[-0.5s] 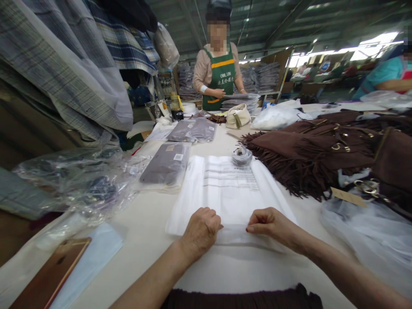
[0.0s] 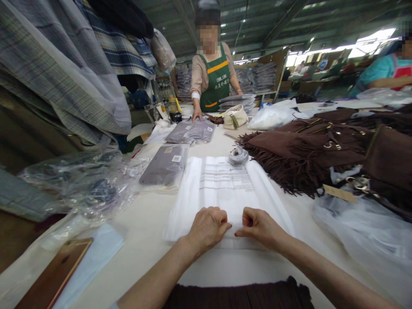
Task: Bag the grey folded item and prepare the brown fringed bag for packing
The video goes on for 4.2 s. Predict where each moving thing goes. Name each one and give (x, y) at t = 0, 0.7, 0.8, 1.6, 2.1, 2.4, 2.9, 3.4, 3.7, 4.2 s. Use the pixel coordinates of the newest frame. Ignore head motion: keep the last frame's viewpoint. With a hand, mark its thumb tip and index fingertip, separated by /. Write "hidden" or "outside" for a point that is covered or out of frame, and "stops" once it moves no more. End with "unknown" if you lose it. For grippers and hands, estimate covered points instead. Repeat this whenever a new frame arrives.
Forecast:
translucent white plastic bag with printed text: (227, 196) (227, 197) (227, 198) (228, 206) (220, 199) (205, 202) (196, 190) (217, 209) (224, 209) (229, 236)
left hand: (230, 225)/(224, 227) (163, 225)/(171, 227) (165, 225)/(169, 227) (175, 229)/(177, 227) (167, 232)/(167, 226) (152, 237)/(154, 228) (157, 222)/(158, 216) (162, 256)/(161, 253) (166, 254)/(158, 249) (153, 290)/(154, 292)
right hand: (237, 233)/(248, 228) (297, 230)/(287, 227) (296, 229)/(290, 224) (291, 235)/(294, 240) (284, 220)/(287, 230) (259, 216)/(247, 205) (246, 190)/(238, 181) (287, 239)/(287, 228) (290, 250)/(300, 251) (317, 290)/(319, 300)

